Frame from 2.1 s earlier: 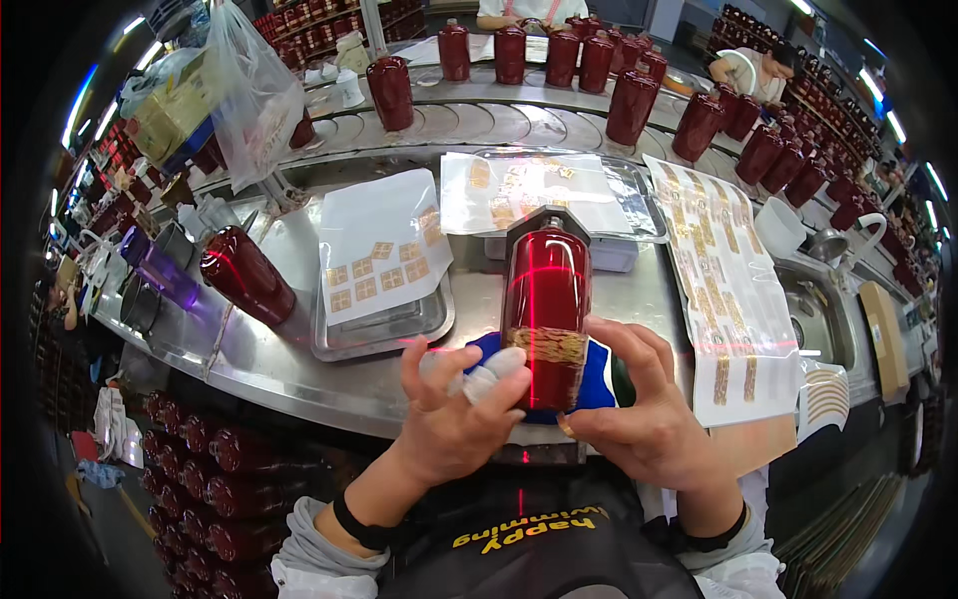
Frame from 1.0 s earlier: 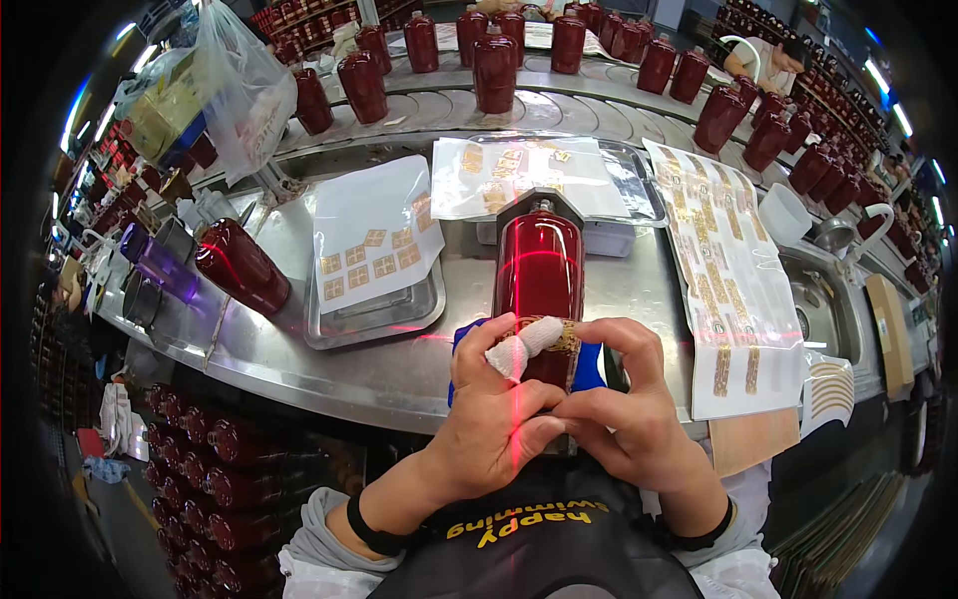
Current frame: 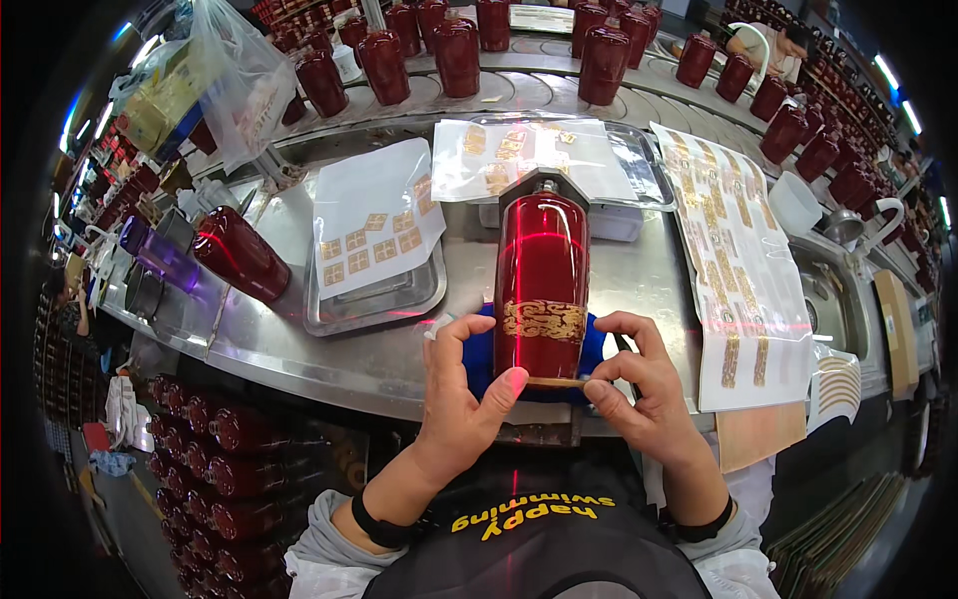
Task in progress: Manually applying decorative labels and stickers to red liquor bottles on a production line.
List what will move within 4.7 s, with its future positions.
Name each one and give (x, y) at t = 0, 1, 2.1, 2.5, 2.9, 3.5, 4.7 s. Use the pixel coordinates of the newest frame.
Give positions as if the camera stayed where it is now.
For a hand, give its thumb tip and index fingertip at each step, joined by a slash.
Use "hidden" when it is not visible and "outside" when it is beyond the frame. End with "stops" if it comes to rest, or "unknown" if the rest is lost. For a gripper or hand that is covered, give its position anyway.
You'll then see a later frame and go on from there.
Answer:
thin gold decal strip: (554, 383) (559, 382) (585, 381) (583, 382) (585, 382) (577, 381) (575, 379)
dark green scraper: (627, 377) (630, 378) (649, 383) (648, 381) (645, 380) stops
left hand: (521, 373)/(487, 324) (518, 401)/(518, 379) (530, 413)/(548, 419) (531, 412)/(545, 419) (534, 405)/(549, 412) (520, 402)/(538, 408) (532, 412)/(548, 403)
right hand: (588, 392)/(597, 386) (592, 391)/(601, 384) (617, 395)/(629, 396) (614, 391)/(626, 394) (612, 390)/(624, 393) (609, 388)/(620, 390) (602, 388)/(615, 387)

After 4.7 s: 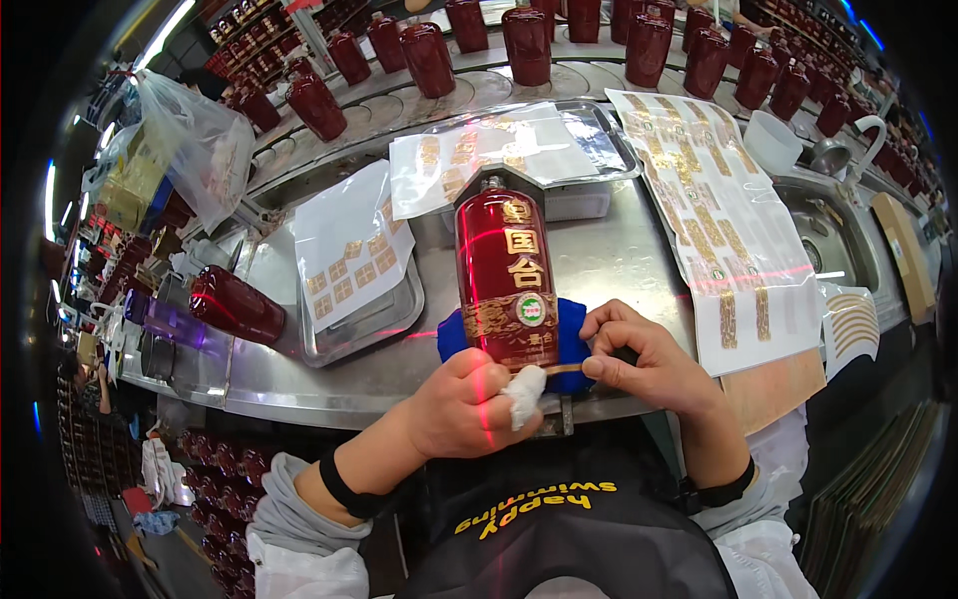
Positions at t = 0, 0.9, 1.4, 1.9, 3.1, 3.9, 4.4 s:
dark green scraper: (624, 356) (616, 356) (613, 356) (611, 355) stops
left hand: (523, 407)/(533, 397) (523, 402)/(532, 400) (523, 403)/(530, 401) (520, 404)/(540, 403) (512, 406)/(519, 403) (515, 401)/(532, 397) (505, 400)/(519, 408)

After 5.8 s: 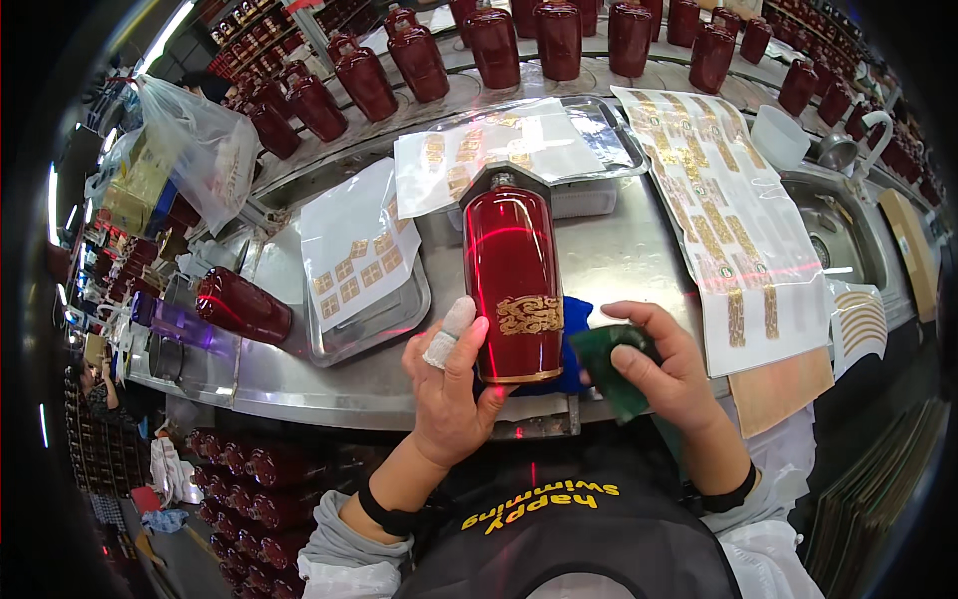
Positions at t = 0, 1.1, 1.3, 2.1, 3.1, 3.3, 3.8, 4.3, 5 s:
thin gold decal strip: (527, 377) (525, 377) (529, 376) (543, 376) (551, 372) (547, 372) (546, 375) (538, 375) (547, 375)
dark green scraper: (614, 367) (607, 386) (605, 335) (618, 372) (612, 366) (611, 367) (616, 370) (611, 367) (596, 377)
left hand: (512, 384)/(480, 320) (524, 385)/(507, 306) (509, 377)/(480, 294) (515, 372)/(477, 290) (533, 368)/(476, 290) (529, 370)/(475, 291) (518, 371)/(471, 303) (529, 374)/(485, 304) (518, 404)/(523, 370)
right hand: (618, 354)/(602, 321) (611, 373)/(594, 341) (603, 377)/(589, 350) (579, 382)/(589, 376) (575, 378)/(583, 370) (575, 377)/(583, 370) (580, 385)/(588, 377) (578, 377)/(586, 368) (565, 388)/(576, 369)

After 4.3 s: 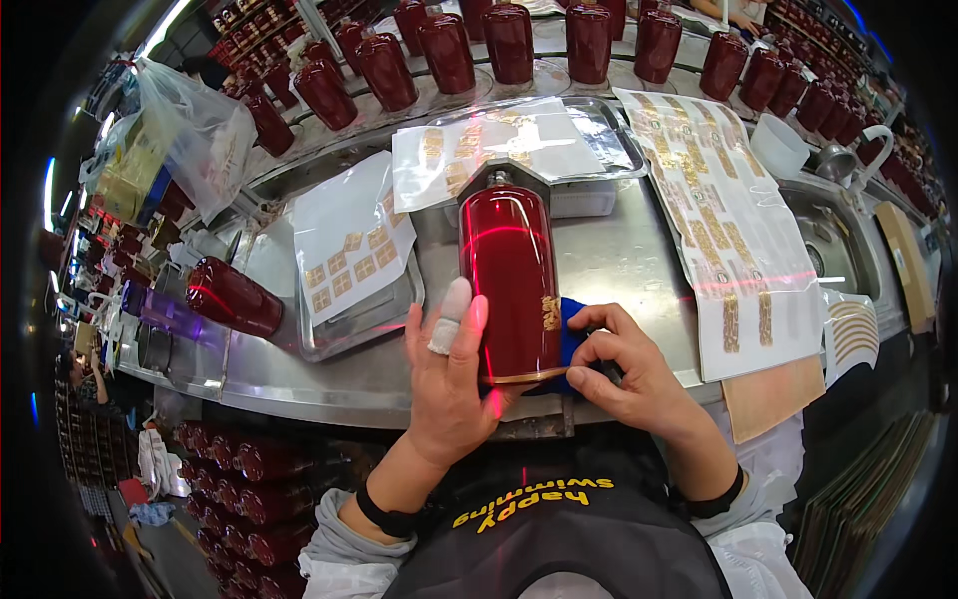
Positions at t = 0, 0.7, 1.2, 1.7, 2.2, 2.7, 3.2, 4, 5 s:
dark green scraper: (606, 370) (591, 379) (589, 379) (588, 378) (627, 356) (566, 370) (583, 406) (572, 411) (575, 405)
left hand: (523, 374)/(481, 302) (512, 404)/(518, 370) (507, 397)/(538, 379) (514, 401)/(545, 388) (521, 401)/(554, 381) (514, 370)/(486, 306) (503, 386)/(465, 307) (507, 375)/(465, 301) (510, 385)/(491, 301)
right hand: (573, 379)/(580, 370) (559, 390)/(571, 371) (561, 389)/(571, 371) (561, 389)/(571, 371) (633, 335)/(640, 297) (570, 357)/(576, 323) (586, 396)/(580, 363) (576, 402)/(567, 369) (582, 397)/(574, 364)

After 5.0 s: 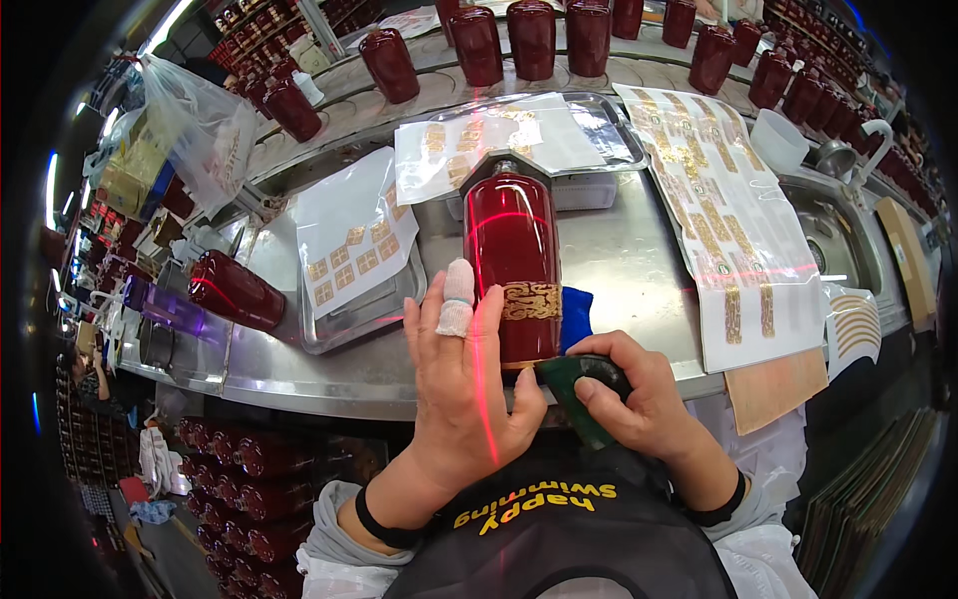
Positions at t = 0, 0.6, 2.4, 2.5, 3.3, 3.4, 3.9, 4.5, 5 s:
left hand: (512, 374)/(493, 287) (496, 369)/(493, 292) (509, 366)/(473, 286) (509, 366)/(473, 287) (509, 371)/(507, 310) stops

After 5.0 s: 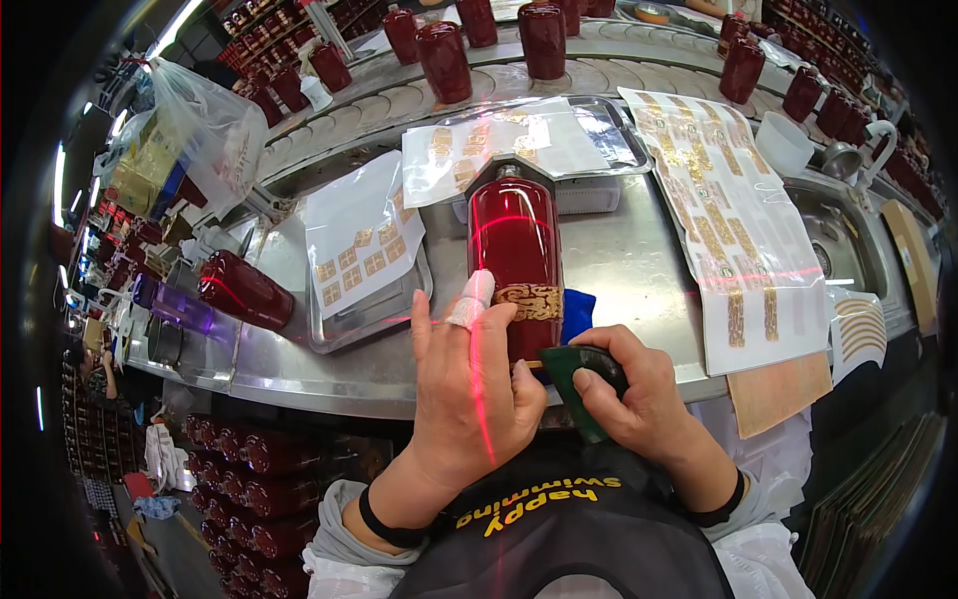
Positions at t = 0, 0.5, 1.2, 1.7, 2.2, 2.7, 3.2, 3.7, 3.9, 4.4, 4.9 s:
thin gold decal strip: (533, 364) (518, 365) (509, 365) (509, 365) (512, 365) (519, 364) (524, 365) (526, 364) (524, 364) (519, 365) (529, 365)
left hand: (511, 368)/(510, 306) (499, 385)/(479, 365) (521, 377)/(541, 400) (520, 373)/(545, 397) (514, 370)/(547, 397) (502, 351)/(465, 306) (519, 354)/(474, 291) (524, 354)/(475, 290) (525, 354)/(475, 290) (505, 395)/(497, 355) (511, 404)/(513, 370)
right hand: (580, 376)/(579, 345) (584, 379)/(580, 350) (583, 377)/(576, 349) (584, 376)/(576, 348) (584, 382)/(576, 353) (567, 383)/(562, 355) (573, 382)/(566, 353) (572, 382)/(567, 351) (573, 384)/(565, 354) (579, 378)/(573, 351) (584, 376)/(577, 349)

